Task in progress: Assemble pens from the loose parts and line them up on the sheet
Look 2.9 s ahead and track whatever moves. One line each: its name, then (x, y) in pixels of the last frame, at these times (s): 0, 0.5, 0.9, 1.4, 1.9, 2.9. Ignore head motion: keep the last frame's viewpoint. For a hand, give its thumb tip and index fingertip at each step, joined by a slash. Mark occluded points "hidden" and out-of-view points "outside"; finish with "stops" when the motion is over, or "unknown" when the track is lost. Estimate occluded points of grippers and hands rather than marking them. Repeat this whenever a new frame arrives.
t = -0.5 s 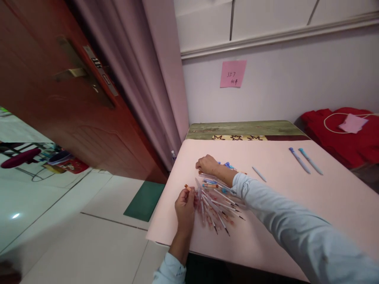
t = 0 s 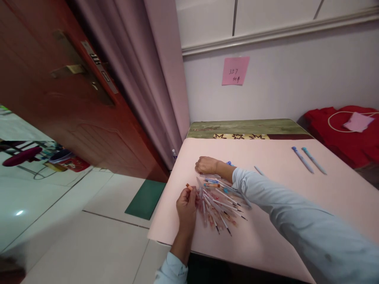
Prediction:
peach pen top with orange end: (190, 188) (189, 187) (189, 186) (193, 185) (243, 201) (227, 201)
small white pen clicker piece: hidden hidden (262, 189) (267, 204) (258, 207) hidden
left hand: (196, 189)/(197, 192) (196, 189)/(196, 192) (197, 189)/(195, 189) (203, 184)/(201, 187) (238, 197)/(241, 197) (227, 201)/(228, 198)
right hand: (199, 171)/(200, 171) (205, 166)/(204, 164) (260, 190)/(262, 194) (272, 201)/(266, 202) (263, 210)/(257, 205) (251, 190)/(248, 189)

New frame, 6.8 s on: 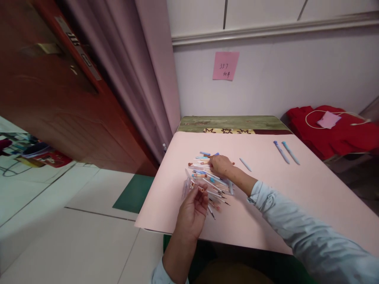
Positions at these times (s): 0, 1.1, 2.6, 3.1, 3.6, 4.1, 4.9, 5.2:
peach pen top with orange end: (198, 188) (195, 157) (208, 158) (224, 164) (239, 161) (244, 162) (246, 167) (245, 166)
small pale pen plunger piece: hidden hidden hidden (235, 161) (247, 162) (248, 161) hidden hidden
left hand: (198, 187)/(199, 184) (193, 156)/(194, 156) (207, 156)/(206, 155) (221, 162)/(221, 161) (238, 159)/(239, 161) (240, 161)/(241, 162) (248, 163)/(250, 170) (199, 156)/(198, 157)

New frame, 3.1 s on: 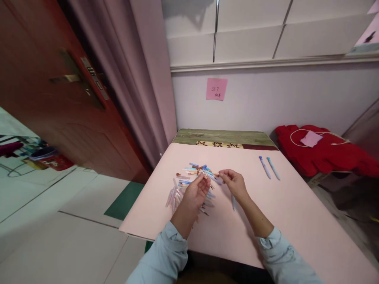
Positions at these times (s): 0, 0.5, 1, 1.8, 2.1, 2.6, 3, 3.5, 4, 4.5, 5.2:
peach pen top with orange end: (205, 177) (220, 175) (223, 176) (224, 181) (225, 180) (223, 180) (222, 172) (225, 172) (223, 175) (222, 176) (227, 175)
small pale pen plunger piece: (217, 174) (225, 176) (226, 176) hidden hidden hidden hidden hidden hidden hidden hidden
left hand: (203, 175)/(202, 174) (219, 173)/(219, 175) (220, 175)/(221, 176) (224, 177)/(227, 184) (186, 168)/(185, 169) (180, 173)/(179, 172) (194, 163)/(193, 163) (222, 167)/(218, 167) (221, 174)/(224, 172) (219, 175)/(224, 174) (223, 176)/(223, 177)
right hand: (220, 174)/(219, 176) (227, 177)/(226, 178) (225, 180)/(226, 175) (227, 181)/(226, 179) (226, 179)/(228, 178) (224, 181)/(223, 180) (224, 176)/(220, 172) (229, 174)/(226, 172) (224, 179)/(222, 176) (223, 180)/(221, 177) (230, 175)/(228, 173)

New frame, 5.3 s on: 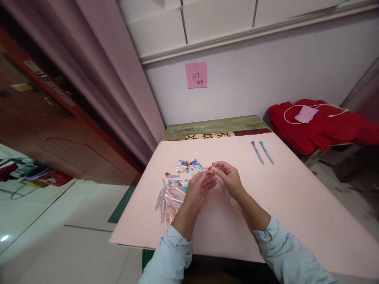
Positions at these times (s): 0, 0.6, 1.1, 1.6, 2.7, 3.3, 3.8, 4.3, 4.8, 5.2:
peach pen top with orange end: (212, 170) (211, 171) (209, 173) (173, 166) (175, 171) (184, 172) (170, 175) (183, 184) (184, 186) (191, 191)
white pen refill with dark tip: hidden hidden hidden (197, 174) (196, 175) (209, 168) (208, 180) hidden hidden hidden
left hand: (208, 172)/(210, 172) (209, 175)/(209, 174) (207, 174)/(206, 172) (170, 172)/(171, 165) (173, 175)/(173, 171) (181, 174)/(181, 172) (170, 176)/(169, 176) (180, 181)/(181, 178) (184, 185)/(181, 184) (191, 185)/(189, 186)
right hand: (214, 170)/(214, 166) (213, 171)/(214, 169) (213, 173)/(214, 170) (230, 160)/(230, 161) (204, 179)/(206, 183) (216, 172)/(217, 167) (218, 184)/(215, 182) (203, 178)/(205, 181) (205, 178)/(208, 179) (205, 188)/(205, 191)

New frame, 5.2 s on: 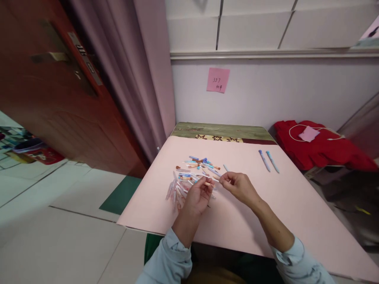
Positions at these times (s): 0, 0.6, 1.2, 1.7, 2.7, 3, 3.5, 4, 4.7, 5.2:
peach pen top with orange end: (208, 183) (195, 177) (201, 177) (202, 178) (203, 174) (204, 176) (198, 169) (203, 165) stops
white pen refill with dark tip: hidden (221, 177) (229, 180) (230, 182) (223, 183) (225, 185) (216, 171) (223, 166) (220, 168) (215, 167)
left hand: (207, 178)/(207, 178) (194, 172)/(194, 171) (200, 174)/(199, 174) (201, 176)/(201, 177) (202, 178)/(201, 172) (203, 177)/(202, 172) (198, 168)/(198, 167) (206, 163)/(203, 164) (209, 164)/(207, 165) (206, 164)/(204, 165)
right hand: (222, 182)/(221, 185) (226, 180)/(226, 183) (235, 183)/(233, 181) (235, 183)/(233, 182) (229, 188)/(229, 185) (230, 189)/(230, 186) (219, 173)/(219, 169) (225, 169)/(225, 167) (225, 169)/(223, 171) (222, 170)/(221, 172)

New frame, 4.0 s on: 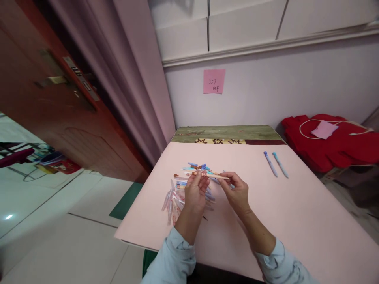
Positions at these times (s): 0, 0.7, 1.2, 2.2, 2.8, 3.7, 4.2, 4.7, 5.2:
peach pen top with orange end: (198, 174) (201, 174) (198, 174) (198, 174) (197, 176) (199, 176) (198, 177) (203, 185) (206, 176)
translucent pink pen barrel: hidden hidden (217, 182) (213, 181) (212, 184) (213, 184) (210, 184) (212, 191) (213, 186)
left hand: (200, 172)/(198, 173) (204, 173)/(202, 174) (201, 173)/(199, 174) (203, 174)/(200, 174) (202, 177)/(200, 177) (204, 176)/(203, 178) (204, 178)/(206, 180) (203, 180)/(204, 183) (204, 181)/(203, 179)
right hand: (221, 179)/(222, 176) (221, 178)/(220, 180) (218, 180)/(219, 181) (213, 186)/(216, 179) (211, 188)/(214, 184) (213, 186)/(214, 184) (212, 188)/(209, 188) (210, 188)/(206, 195) (212, 187)/(210, 184)

